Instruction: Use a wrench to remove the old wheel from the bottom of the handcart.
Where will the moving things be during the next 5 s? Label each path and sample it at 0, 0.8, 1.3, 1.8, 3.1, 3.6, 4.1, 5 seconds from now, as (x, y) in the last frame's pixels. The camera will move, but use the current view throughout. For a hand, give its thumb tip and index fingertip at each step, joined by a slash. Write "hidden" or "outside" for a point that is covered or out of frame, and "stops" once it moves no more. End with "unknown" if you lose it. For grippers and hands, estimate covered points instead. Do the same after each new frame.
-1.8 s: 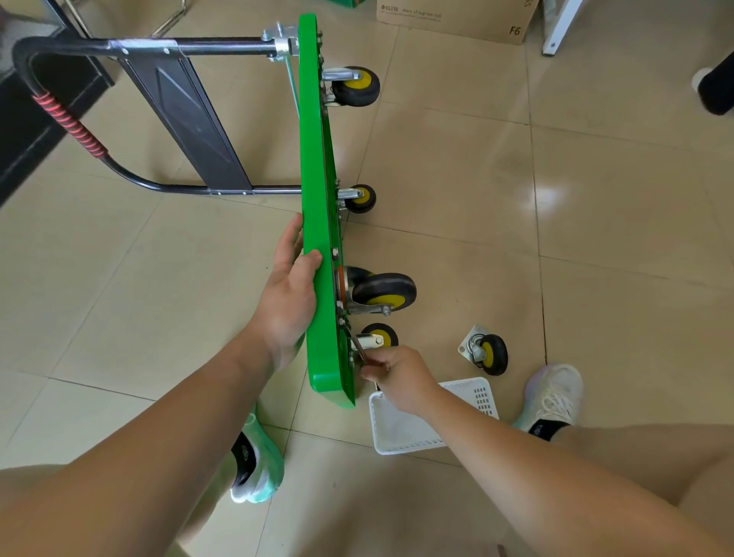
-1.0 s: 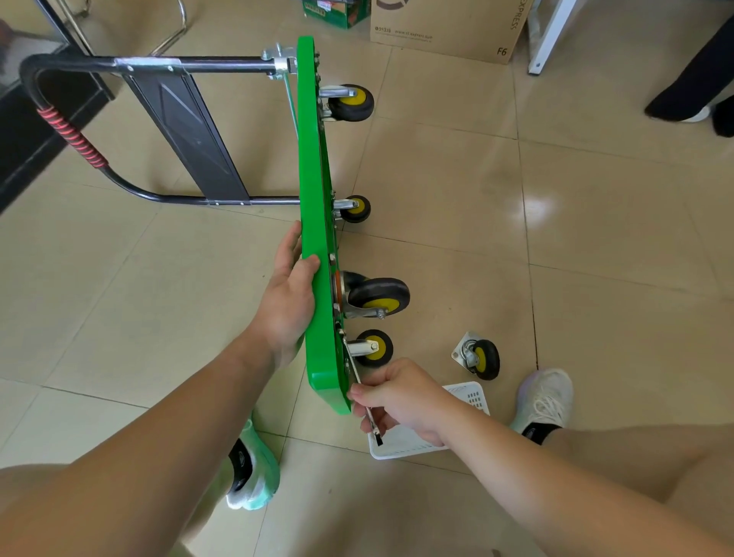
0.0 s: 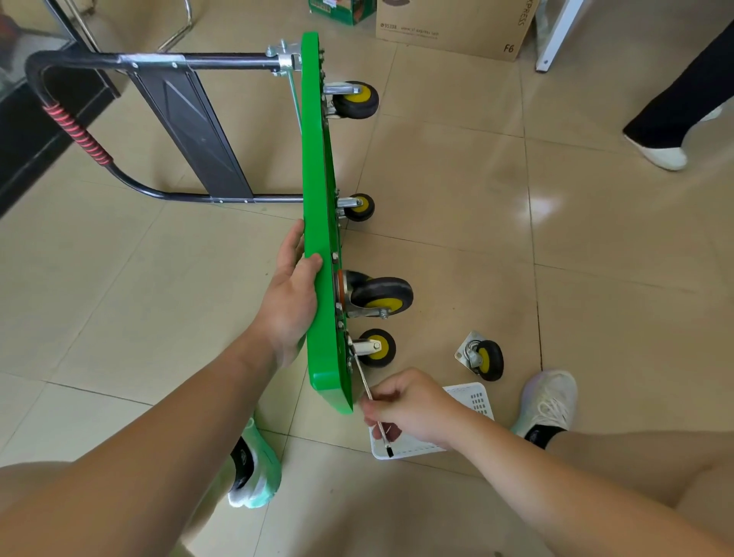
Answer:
silver open-ended wrench: (369, 394) (351, 350) (365, 390) (359, 389) (361, 392) (358, 391) (353, 371) (360, 392)
right hand: (361, 404)/(360, 415) (355, 371)/(345, 361) (360, 405)/(361, 418) (348, 395)/(346, 400) (352, 398)/(351, 408) (344, 392)/(346, 401) (348, 379)/(338, 372) (353, 400)/(352, 415)

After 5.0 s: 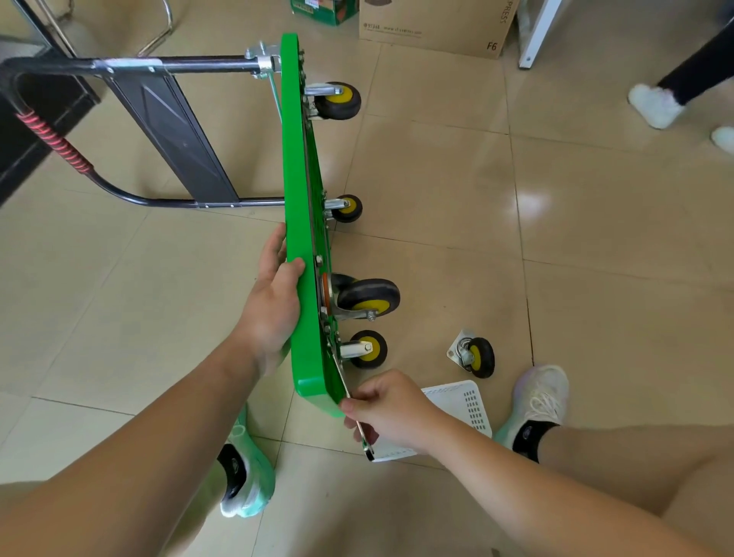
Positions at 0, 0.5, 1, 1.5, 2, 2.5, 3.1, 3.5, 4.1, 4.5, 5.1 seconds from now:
silver open-ended wrench: (349, 396) (345, 393) (337, 347) (351, 399) (346, 391) (343, 345) (355, 397) (346, 389) (349, 362) (352, 397) (351, 394)
right hand: (342, 404)/(341, 420) (338, 392)/(333, 402) (344, 360)/(333, 350) (343, 408)/(344, 424) (338, 396)/(338, 409) (352, 358)/(338, 352) (347, 402)/(347, 417) (338, 393)/(337, 404) (352, 378)/(341, 373) (345, 406)/(347, 423) (340, 397)/(338, 405)

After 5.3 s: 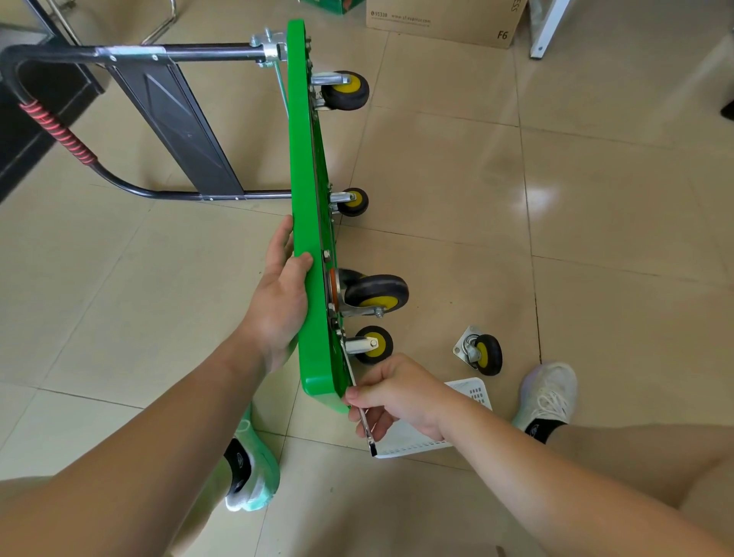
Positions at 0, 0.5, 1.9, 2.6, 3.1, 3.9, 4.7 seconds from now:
silver open-ended wrench: (357, 393) (354, 382) (418, 337) (410, 327) (403, 331) (406, 342) (406, 342)
left hand: (303, 254)/(296, 213) (303, 256)/(296, 213) (341, 244)/(332, 192) (336, 259)/(335, 200) (338, 258)/(335, 195) (333, 262)/(324, 192) (328, 274)/(322, 198)
right hand: (345, 397)/(344, 405) (341, 387)/(340, 397) (415, 347)/(422, 353) (418, 345)/(412, 347) (415, 343)/(408, 346) (370, 237)/(370, 238) (317, 248)/(315, 250)

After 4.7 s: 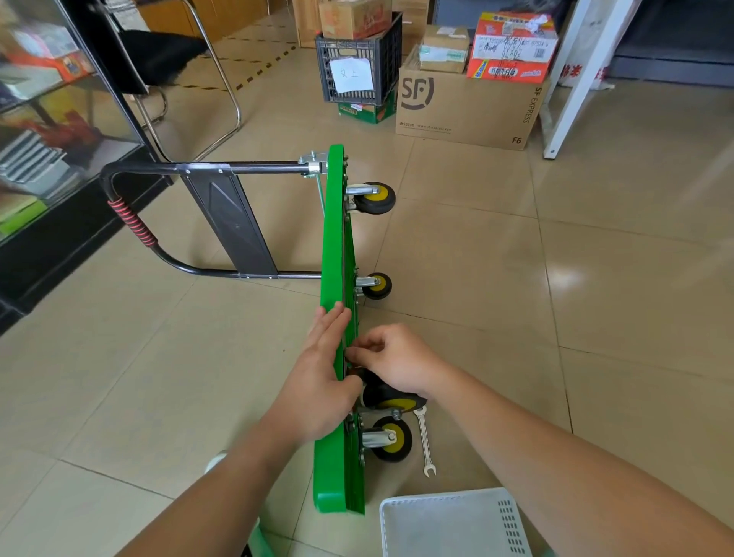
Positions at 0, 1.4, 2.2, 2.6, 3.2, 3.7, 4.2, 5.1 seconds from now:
small metal nut: (349, 353) (348, 354) (350, 354) (356, 344) (452, 416) (441, 517) (411, 528) (411, 528)
right hand: (341, 350)/(339, 351) (342, 349)/(342, 354) (342, 361)/(343, 347) (350, 351)/(352, 337) (444, 421)/(450, 414) (433, 528)/(439, 516) (448, 466)/(449, 473) (346, 364)/(353, 371)

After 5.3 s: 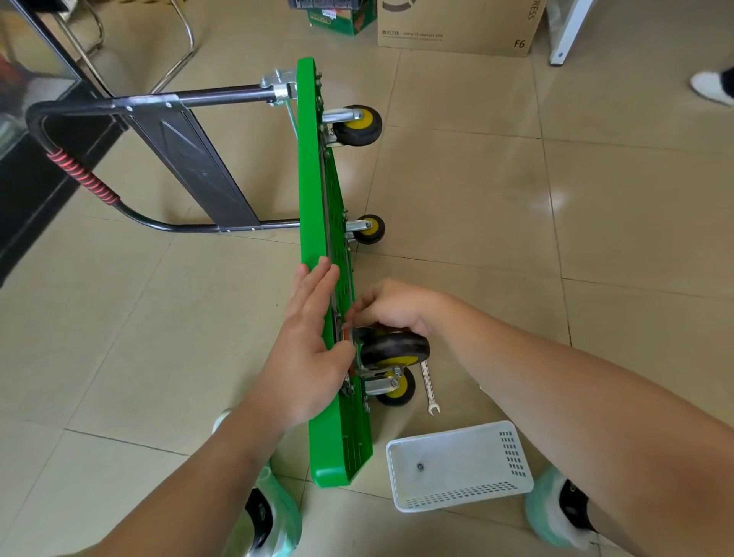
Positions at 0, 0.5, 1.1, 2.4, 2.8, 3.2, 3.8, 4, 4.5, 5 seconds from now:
left hand: (336, 341)/(336, 262) (334, 338)/(332, 266) (335, 341)/(336, 264) (334, 344)/(334, 263) (339, 337)/(338, 263) (333, 334)/(333, 265) (324, 328)/(327, 267) stops
right hand: (346, 328)/(345, 325) (341, 329)/(350, 335) (342, 327)/(347, 333) (339, 326)/(352, 338) (365, 305)/(366, 309) (368, 357)/(373, 365) (342, 373)/(345, 411) (337, 369)/(342, 394) (342, 371)/(335, 380) (340, 379)/(339, 375)

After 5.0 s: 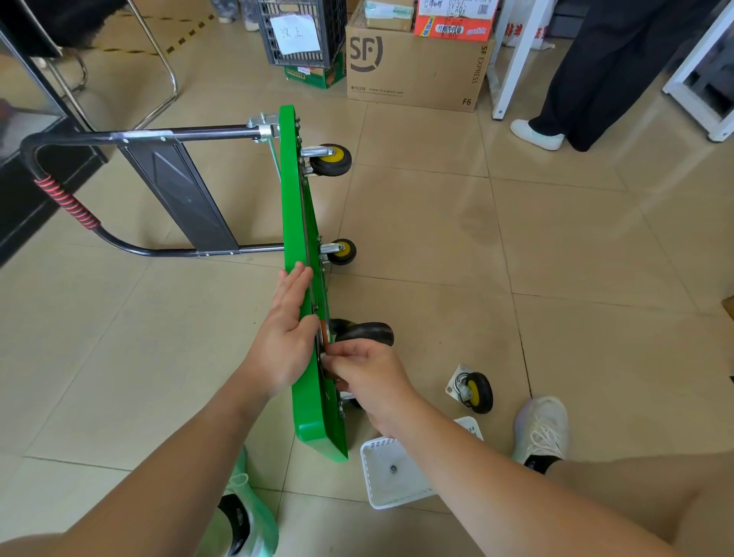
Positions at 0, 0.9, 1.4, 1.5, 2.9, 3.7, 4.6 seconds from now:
small metal nut: (323, 356) (321, 355) (321, 353) (322, 354) (322, 351) (324, 350) (404, 430)
right hand: (319, 358)/(318, 354) (319, 353)/(323, 353) (320, 351)/(321, 354) (320, 356)/(322, 354) (319, 351)/(322, 354) (322, 358)/(322, 348) (401, 435)/(404, 430)

